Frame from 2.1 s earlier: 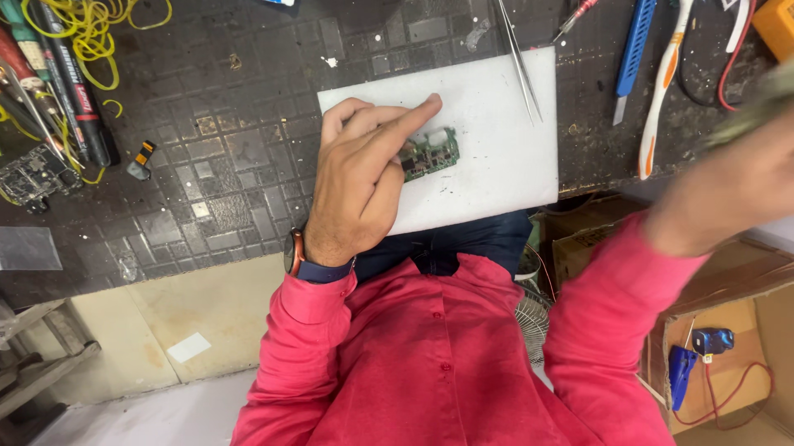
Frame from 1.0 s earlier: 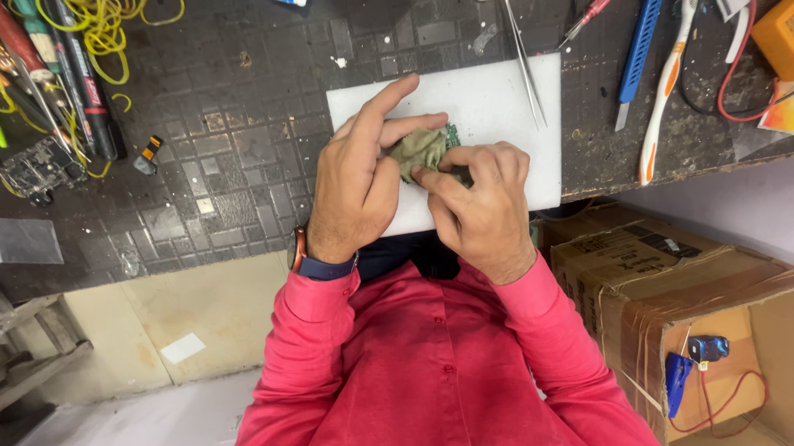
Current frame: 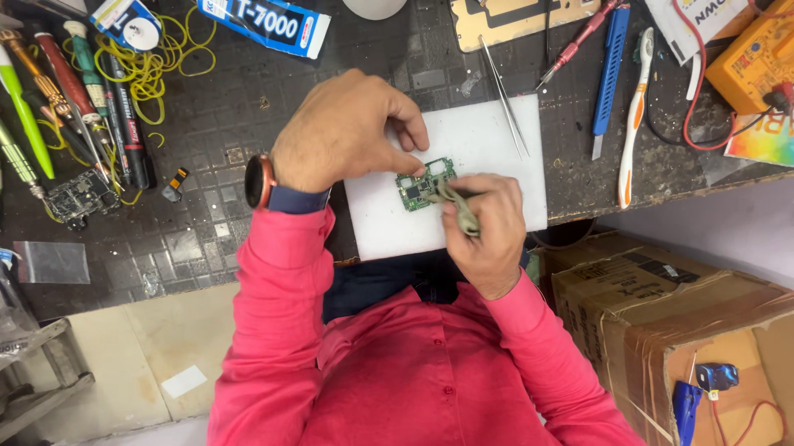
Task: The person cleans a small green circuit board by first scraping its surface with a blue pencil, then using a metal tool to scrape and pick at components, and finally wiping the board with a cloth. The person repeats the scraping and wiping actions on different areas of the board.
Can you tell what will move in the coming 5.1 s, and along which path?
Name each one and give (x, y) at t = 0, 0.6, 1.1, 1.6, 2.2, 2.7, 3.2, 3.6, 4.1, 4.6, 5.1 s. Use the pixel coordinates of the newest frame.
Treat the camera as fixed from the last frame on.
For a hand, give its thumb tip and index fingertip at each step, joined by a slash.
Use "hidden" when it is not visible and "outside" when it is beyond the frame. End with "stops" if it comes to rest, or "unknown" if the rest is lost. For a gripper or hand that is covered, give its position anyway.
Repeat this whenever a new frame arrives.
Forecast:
olive green cloth: (459, 208) (448, 205) (455, 199) (465, 189) (439, 202) (448, 186) (454, 183) (451, 188) (445, 198) (445, 203) (444, 196)
left hand: (416, 172)/(416, 143) (419, 171)/(418, 151) (421, 158)/(422, 141) (409, 161)/(408, 146) (411, 160)/(415, 144) (419, 155)/(419, 143) (420, 155)/(423, 142) (423, 154)/(426, 141) (422, 156)/(424, 144) (440, 128)/(433, 129) (436, 130)/(430, 129)
right hand: (447, 199)/(467, 208) (443, 196)/(448, 187) (441, 200)/(455, 181) (454, 177)/(468, 175) (421, 190)/(423, 179) (420, 191)/(416, 176) (429, 188)/(422, 175) (428, 190)/(420, 178) (428, 189)/(423, 178) (424, 188)/(419, 179) (427, 183)/(430, 172)

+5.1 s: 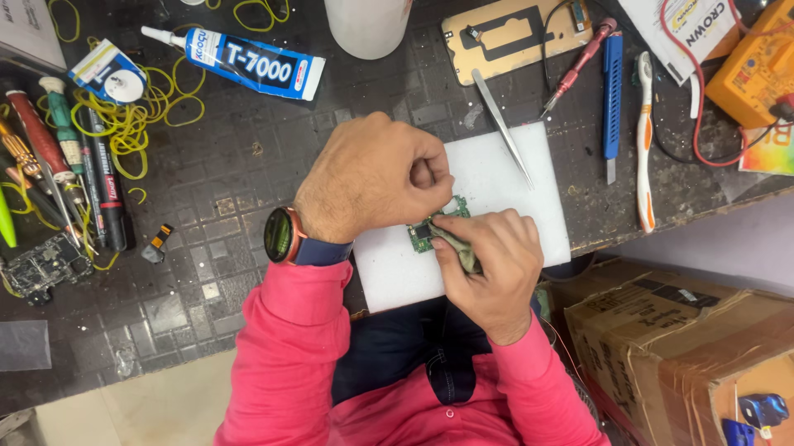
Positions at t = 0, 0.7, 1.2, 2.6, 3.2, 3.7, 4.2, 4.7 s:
right hand: (438, 236)/(440, 225) (424, 246)/(425, 232) (430, 242)/(429, 228) (434, 238)/(432, 231) (429, 242)/(429, 230) (426, 243)/(423, 231) (427, 244)/(424, 232) (433, 238)/(429, 229)

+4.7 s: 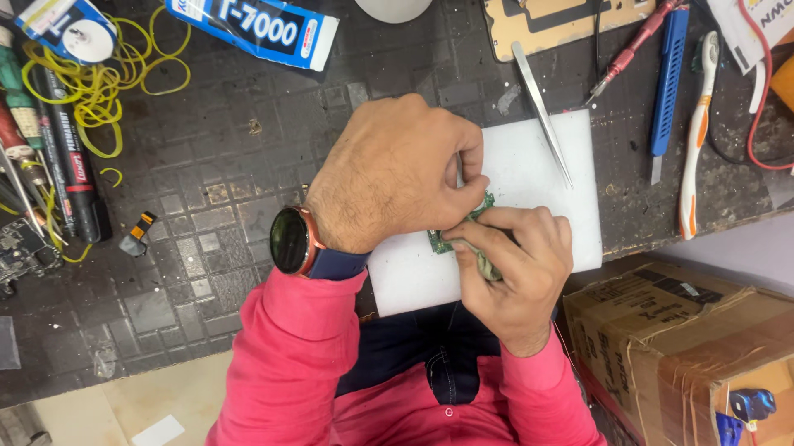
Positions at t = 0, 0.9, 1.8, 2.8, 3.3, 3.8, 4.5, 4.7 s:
olive green cloth: (481, 254) (546, 257) (472, 235) (479, 246) (478, 247) (480, 245) (535, 245) (552, 245)
left hand: (476, 178)/(462, 175) (476, 162)/(464, 157) (478, 183)/(471, 156) (476, 192)/(466, 161) stops
right hand: (454, 237)/(453, 229) (526, 232)/(534, 245) (467, 237)/(464, 219) (468, 235)/(465, 221) (468, 235)/(466, 224) (469, 234)/(466, 222) (530, 233)/(528, 234) (557, 239)/(549, 234)

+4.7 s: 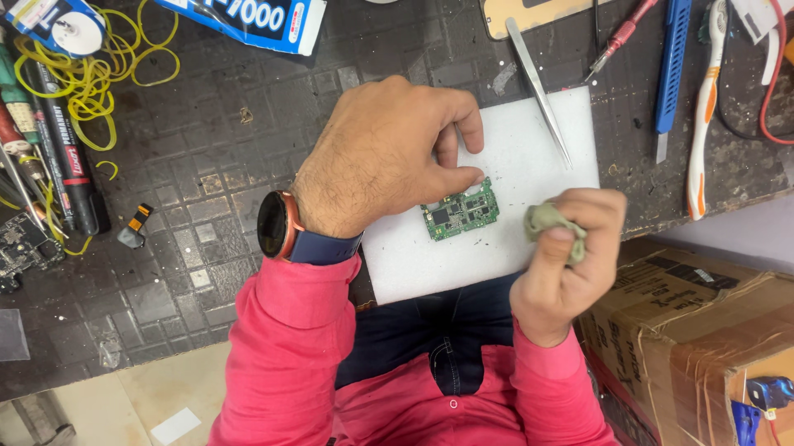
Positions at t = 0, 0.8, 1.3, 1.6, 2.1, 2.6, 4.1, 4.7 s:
olive green cloth: (552, 228) (507, 210) (505, 209) (499, 212) (497, 213) (519, 208) (488, 217) (488, 216)
right hand: (558, 221)/(550, 216) (503, 225)/(493, 211) (505, 219)/(496, 211) (500, 228)/(484, 216) (499, 230)/(481, 220) (505, 211)/(520, 193) (484, 244)/(471, 228) (485, 244)/(473, 229)

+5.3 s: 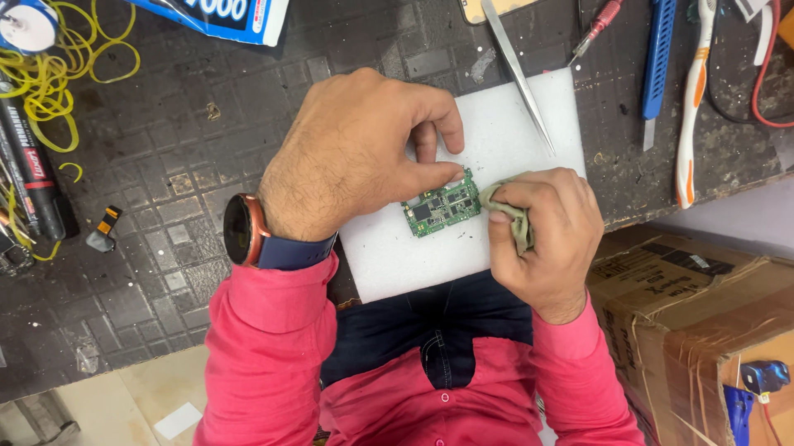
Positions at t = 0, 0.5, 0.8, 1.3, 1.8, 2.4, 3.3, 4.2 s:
olive green cloth: (509, 213) (476, 213) (495, 216) (537, 226) (484, 220) (482, 218) (508, 228) (491, 226)
right hand: (492, 203)/(503, 195) (475, 243)/(458, 223) (484, 225)/(484, 209) (490, 222)/(530, 208) (479, 237)/(469, 217) (472, 241)/(461, 224) (487, 245)/(519, 246) (472, 231)/(458, 226)

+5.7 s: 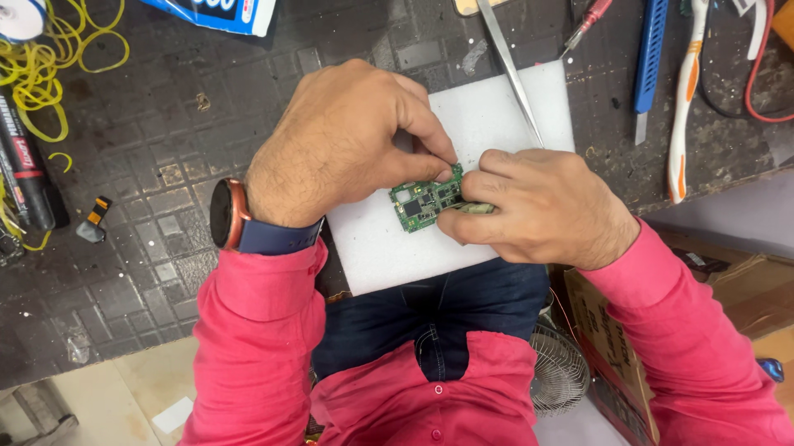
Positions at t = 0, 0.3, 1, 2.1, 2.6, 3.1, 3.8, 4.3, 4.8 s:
olive green cloth: (476, 209) (478, 214) (492, 187) (698, 19) stops
metal tweezers: (511, 72) (511, 72) (511, 72) (511, 72) (543, 59) (585, 158) (570, 168) (530, 208) (506, 197)
right hand: (473, 216)/(451, 220) (463, 218)/(450, 220) (496, 160)/(552, 128) (543, 136)/(562, 111) (588, 131)/(570, 97) (510, 173)/(517, 166) (484, 177)/(505, 193) (462, 216)/(470, 202) (448, 209)/(454, 202)

